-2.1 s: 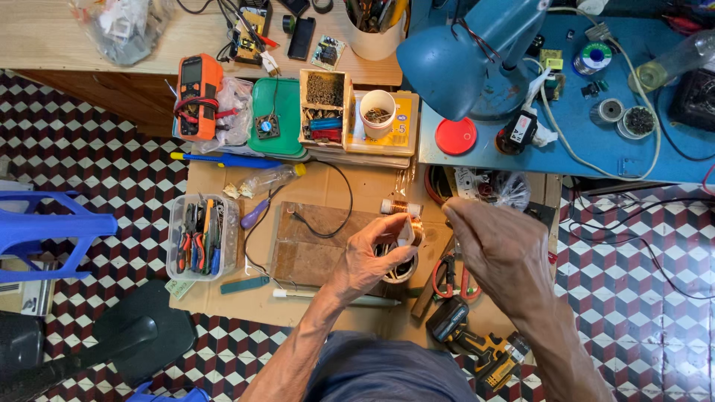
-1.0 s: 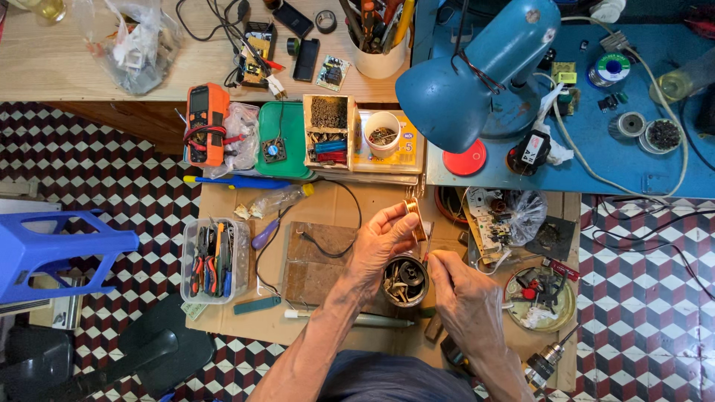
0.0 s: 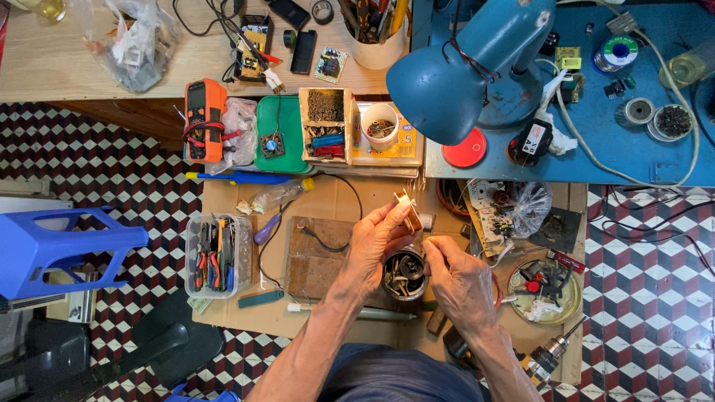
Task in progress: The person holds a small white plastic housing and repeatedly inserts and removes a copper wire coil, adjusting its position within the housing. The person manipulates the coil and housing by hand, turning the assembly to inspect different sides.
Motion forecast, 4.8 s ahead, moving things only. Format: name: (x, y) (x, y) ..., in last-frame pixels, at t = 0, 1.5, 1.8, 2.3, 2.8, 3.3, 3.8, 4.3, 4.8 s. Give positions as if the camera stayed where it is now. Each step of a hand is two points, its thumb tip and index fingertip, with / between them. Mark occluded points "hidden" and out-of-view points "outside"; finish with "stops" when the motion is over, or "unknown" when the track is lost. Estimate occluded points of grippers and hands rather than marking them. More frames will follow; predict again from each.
small white plastic housing with copper coil: (408, 211) (406, 215) (408, 219) (394, 202) (390, 199) (392, 198) (386, 204) (386, 206) (386, 211)
left hand: (402, 209)/(406, 205) (386, 204)/(414, 206) (389, 206)/(418, 207) (380, 192)/(404, 194) (376, 189)/(401, 191) (378, 187)/(402, 190) (372, 193)/(394, 196) (371, 194)/(396, 197) (374, 197)/(400, 201)
right hand: (428, 245)/(424, 245) (437, 230)/(425, 230) (438, 222)/(433, 220) (415, 199)/(413, 196) (411, 195)/(409, 194) (412, 193)/(410, 191) (411, 195)/(409, 189) (410, 196)/(409, 192) (413, 197)/(413, 195)

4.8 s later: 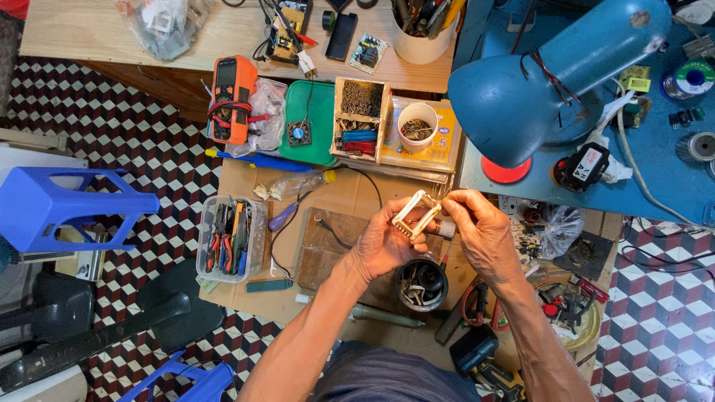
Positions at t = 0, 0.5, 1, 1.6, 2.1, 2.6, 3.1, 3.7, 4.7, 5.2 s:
small white plastic housing with copper coil: (417, 214) (418, 215) (421, 223) (440, 231) (437, 225) (440, 220) (443, 213) stops
left hand: (406, 198)/(433, 206) (407, 198)/(435, 205) (409, 207)/(436, 210) (438, 251)/(440, 215) (436, 239)/(430, 207) (447, 238)/(430, 204) (440, 225)/(430, 203) (440, 217)/(431, 190) (423, 209)/(442, 195) (423, 206)/(447, 195)
right hand: (449, 204)/(448, 201) (449, 204)/(446, 202) (450, 209)/(448, 210) (457, 216)/(454, 211) (456, 235)/(457, 230) (454, 239)/(459, 233) stops

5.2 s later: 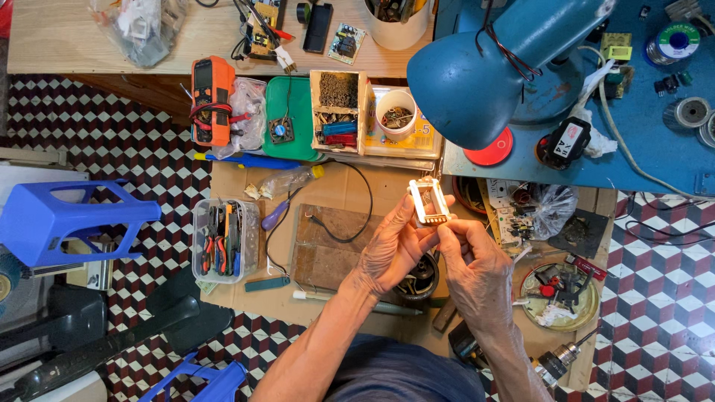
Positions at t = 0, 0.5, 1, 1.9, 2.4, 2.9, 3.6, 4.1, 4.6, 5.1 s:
small white plastic housing with copper coil: (429, 201) (428, 202) (428, 203) (431, 215) (430, 218) (421, 196) (417, 200) (418, 202) stops
left hand: (406, 199)/(431, 186) (404, 197)/(434, 188) (404, 200)/(433, 189) (409, 206)/(440, 199) (407, 208)/(438, 202) (401, 187)/(431, 183) (398, 188)/(431, 188) (401, 189)/(434, 185) (401, 193)/(433, 186) (398, 192)/(427, 187)
right hand: (444, 232)/(445, 229) (448, 232)/(450, 227) (452, 229)/(454, 228) (458, 229)/(464, 225) (454, 231)/(458, 224) (446, 195)/(449, 191) (445, 187)/(445, 186) (445, 188)/(444, 190) (445, 192)/(444, 194) (451, 191)/(450, 184)

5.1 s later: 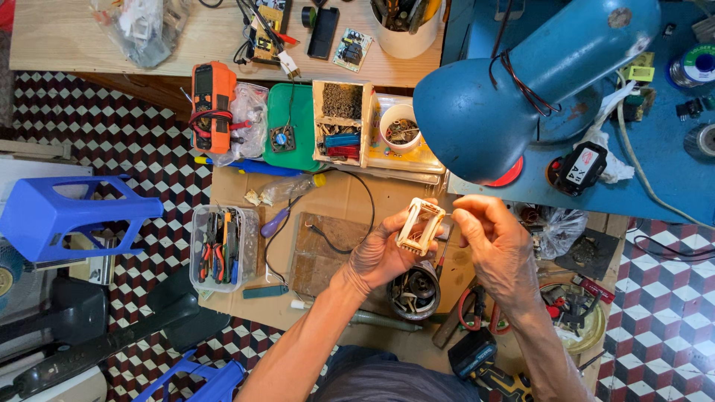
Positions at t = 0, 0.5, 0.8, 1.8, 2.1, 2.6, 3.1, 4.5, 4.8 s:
small white plastic housing with copper coil: (420, 226) (416, 221) (417, 226) (432, 208) (432, 209) (432, 211) (437, 210) (436, 262) (438, 271)
left hand: (403, 213)/(434, 205) (398, 216)/(419, 200) (406, 227)/(423, 201) (414, 206)/(438, 196) (418, 207)/(444, 191) (420, 211)/(446, 190) (424, 215)/(445, 184) (423, 275)/(441, 242) (428, 294)/(441, 249)
right hand: (459, 215)/(458, 206) (444, 225)/(439, 217) (435, 225)/(430, 217) (447, 229)/(449, 221) (443, 230)/(448, 220) (444, 230)/(447, 219) (446, 232)/(447, 222) (489, 215)/(484, 212) (486, 225)/(481, 219)

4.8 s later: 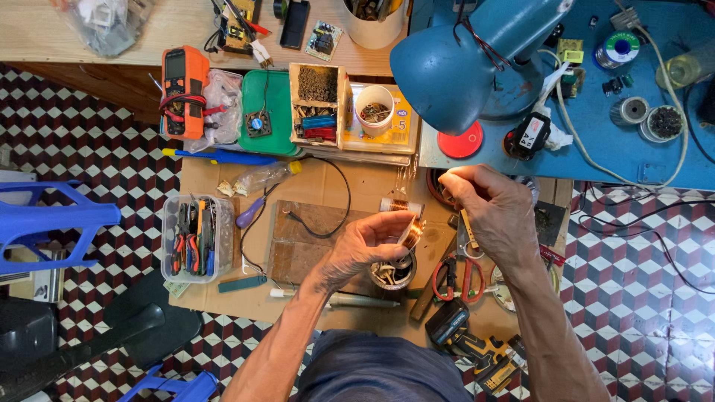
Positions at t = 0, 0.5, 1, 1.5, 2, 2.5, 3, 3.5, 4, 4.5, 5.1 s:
small white plastic housing with copper coil: (411, 233) (405, 218) (411, 204) (407, 197) (401, 186) stops
left hand: (404, 253)/(413, 215) (400, 235)/(400, 202) (405, 210)/(406, 190) (399, 201)/(401, 177) (384, 188)/(407, 176) (380, 182)/(407, 174) (382, 182)/(408, 170) (385, 183)/(406, 171) (384, 187)/(404, 168) (388, 200)/(404, 170) (398, 202)/(406, 173)
right hand: (449, 180)/(445, 178) (430, 216)/(429, 211) (417, 235)/(418, 232) (418, 231)/(419, 226) (407, 226)/(407, 213) (413, 222)/(418, 215) (417, 220)/(418, 216) (420, 216)/(424, 214) (420, 216)/(424, 215) (417, 211)/(421, 212) (414, 210)/(416, 213)

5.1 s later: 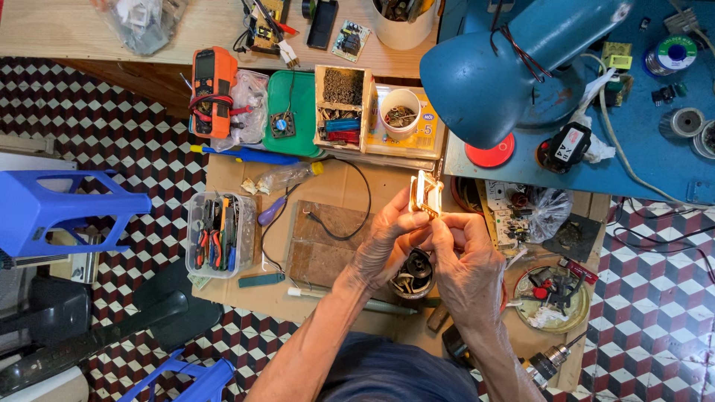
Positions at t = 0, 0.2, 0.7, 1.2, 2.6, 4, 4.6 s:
small white plastic housing with copper coil: (426, 195) (426, 195) (425, 202) (428, 218) (431, 223) (417, 230) (418, 236)
left hand: (420, 215)/(430, 183) (420, 218)/(420, 171) (419, 223)/(428, 185) (416, 226)/(435, 199) (424, 225)/(440, 214) (427, 236)/(428, 220) (425, 244)/(426, 225)

